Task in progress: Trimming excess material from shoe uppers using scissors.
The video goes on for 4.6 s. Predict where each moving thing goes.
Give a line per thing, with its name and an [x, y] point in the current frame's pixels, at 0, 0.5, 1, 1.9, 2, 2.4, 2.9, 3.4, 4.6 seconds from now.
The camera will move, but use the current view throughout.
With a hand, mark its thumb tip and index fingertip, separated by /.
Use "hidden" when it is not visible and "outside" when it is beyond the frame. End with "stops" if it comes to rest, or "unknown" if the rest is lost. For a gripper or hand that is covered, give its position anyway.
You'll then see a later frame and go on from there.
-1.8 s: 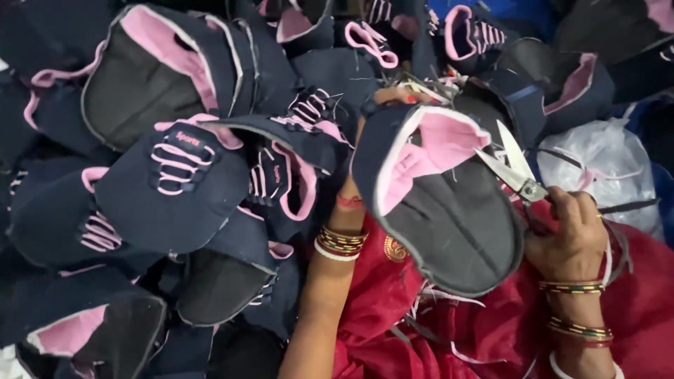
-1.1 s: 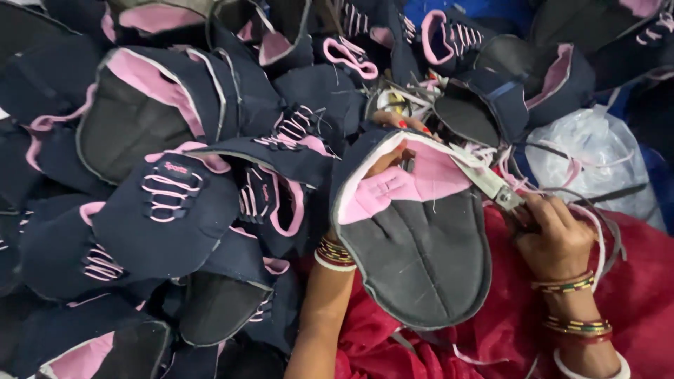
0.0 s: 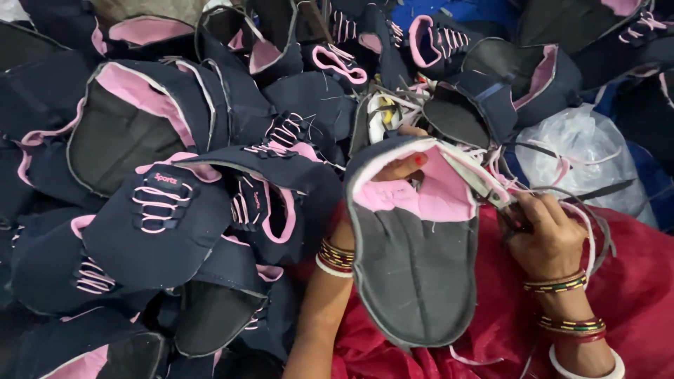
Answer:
large metal scissors: [498, 197] [467, 206] [468, 199] [474, 204] [477, 202] [485, 202] [482, 199] [496, 194] [491, 212]
navy shoe upper with pink lining: [413, 237] [386, 208] [411, 226] [373, 209] [383, 216] [399, 221] [403, 185] [429, 209] [362, 179]
left hand: [424, 164]/[427, 148] [431, 187]/[435, 168] [419, 198]/[424, 179] [361, 273]/[365, 246] [361, 269]/[369, 246] [362, 268]/[366, 252] [412, 147]/[406, 115] [431, 170]/[428, 143] [419, 167]/[416, 171]
right hand: [507, 209]/[517, 196] [458, 232]/[479, 210] [461, 215]/[491, 193] [472, 222]/[489, 204] [468, 219]/[491, 201] [483, 217]/[500, 204] [475, 216]/[496, 202] [505, 211]/[513, 198] [477, 223]/[500, 213]

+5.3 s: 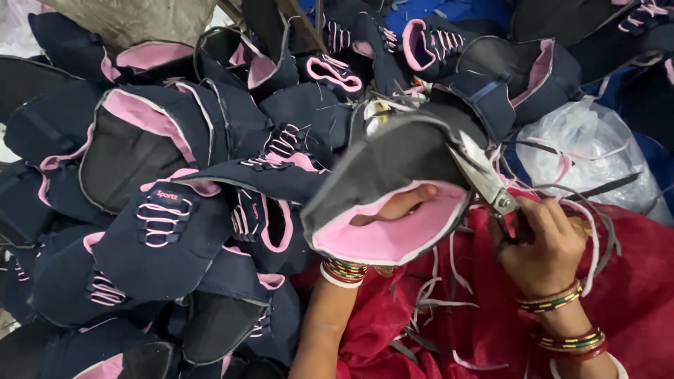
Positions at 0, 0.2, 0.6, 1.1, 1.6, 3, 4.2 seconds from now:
large metal scissors: [502, 202] [507, 200] [598, 165] [538, 169] [514, 188] [526, 201] [509, 217]
navy shoe upper with pink lining: [388, 192] [397, 193] [443, 172] [414, 187] [381, 187] [393, 208] [403, 222]
left hand: [428, 179]/[426, 168] [417, 174]/[416, 162] [387, 174]/[388, 166] [364, 153]/[367, 148] [322, 147]/[327, 145] [285, 203]/[287, 196] [245, 212]/[244, 196]
right hand: [500, 215]/[518, 201] [497, 214]/[519, 201] [524, 183]/[545, 167] [491, 200]/[510, 190] [484, 210]/[534, 182] [559, 231]/[550, 191] [542, 245]/[535, 202]

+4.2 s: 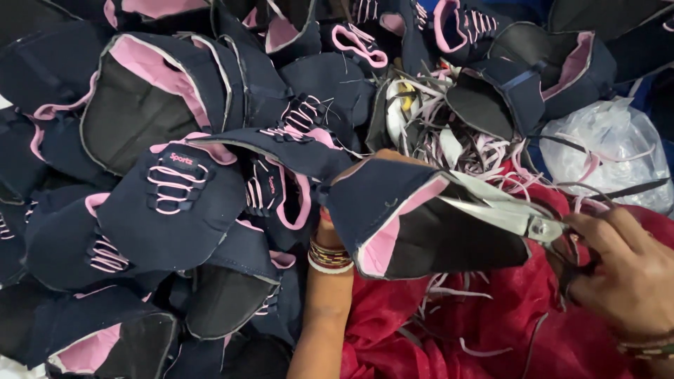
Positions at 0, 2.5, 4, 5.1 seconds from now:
navy shoe upper with pink lining: [553, 63] [649, 78] [493, 209] [498, 213]
left hand: [256, 195]/[257, 178] [332, 96]/outside [471, 188]/[476, 176] [456, 184]/[466, 182]
right hand: [570, 260]/[572, 217] [662, 99]/outside [565, 274]/[576, 246] [567, 276]/[568, 243]

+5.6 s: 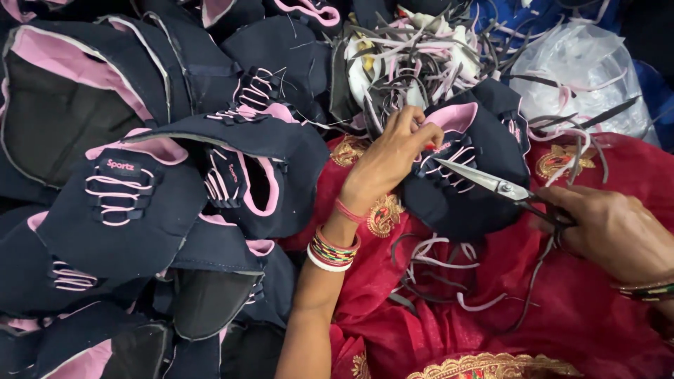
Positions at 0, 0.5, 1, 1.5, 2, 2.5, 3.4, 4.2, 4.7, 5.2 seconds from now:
large metal scissors: [510, 189] [509, 184] [510, 181] [598, 132] [432, 107] [521, 83] [510, 157] [496, 149] [495, 152] [494, 155]
navy shoe upper with pink lining: [467, 174] [468, 172] [470, 174] [473, 165] [426, 127] [438, 109] [453, 140] stops
left hand: [421, 145]/[434, 141] [420, 144]/[426, 141] [418, 137]/[427, 129] [421, 125]/[429, 100] [389, 131]/[402, 116] [391, 121]/[389, 74] [439, 107]/[440, 100] [440, 105]/[443, 96] [438, 104]/[442, 95] [421, 115]/[432, 105]
right hand: [548, 224]/[541, 191] [546, 219]/[542, 187] [540, 215]/[538, 183] [550, 178]/[562, 167] [441, 147]/[437, 122] [477, 119]/[509, 100] [532, 192]/[536, 166] [528, 196]/[529, 168] [530, 197]/[531, 163] [531, 199]/[529, 168]

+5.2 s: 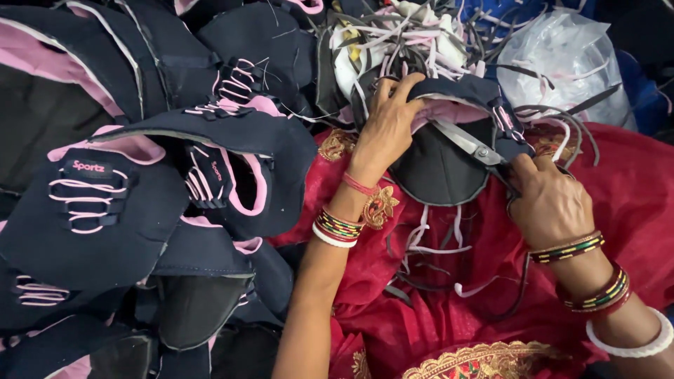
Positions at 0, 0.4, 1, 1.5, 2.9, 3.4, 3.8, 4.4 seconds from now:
large metal scissors: [484, 154] [484, 153] [482, 151] [479, 150] [468, 147] [545, 135] [510, 158] [519, 131]
navy shoe upper with pink lining: [447, 140] [445, 141] [443, 142] [442, 140] [441, 145] [434, 136] [447, 140] [430, 140]
left hand: [410, 115]/[421, 105] [415, 111]/[417, 106] [419, 110]/[416, 105] [409, 109]/[408, 102] [399, 117]/[402, 114] [346, 81]/[350, 67] [422, 109]/[421, 100] [370, 93]/[344, 53]
right hand: [522, 197]/[519, 166] [521, 194]/[522, 169] [519, 193]/[516, 162] [516, 192]/[512, 157] [511, 176]/[503, 158] [529, 184]/[553, 159] [547, 195]/[542, 163] [515, 168]/[533, 142]

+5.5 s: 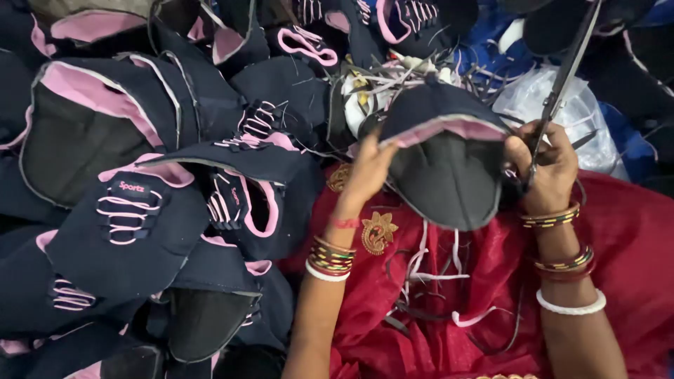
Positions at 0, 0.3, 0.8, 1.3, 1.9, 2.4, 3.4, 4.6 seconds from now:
large metal scissors: [550, 107] [588, 108] [586, 117] [592, 118] [589, 121] [614, 107] [544, 188] [508, 240]
navy shoe upper with pink lining: [444, 153] [60, 54] [125, 113] stops
navy shoe upper with pink lining: hidden hidden hidden outside outside [536, 55] [469, 189] [471, 183]
left hand: [393, 140]/[386, 130] [134, 132]/[138, 61] [428, 39]/[429, 21] [514, 1]/outside [527, 1]/outside [521, 125]/[527, 116] [444, 156]/[447, 141] [442, 135]/[449, 125]
right hand: [514, 140]/[531, 132] [541, 133]/[554, 128] [540, 138]/[559, 131] [540, 141]/[560, 134] [541, 140]/[562, 133] [588, 138]/[575, 136] [547, 227]/[570, 203] [516, 277]/[529, 249]

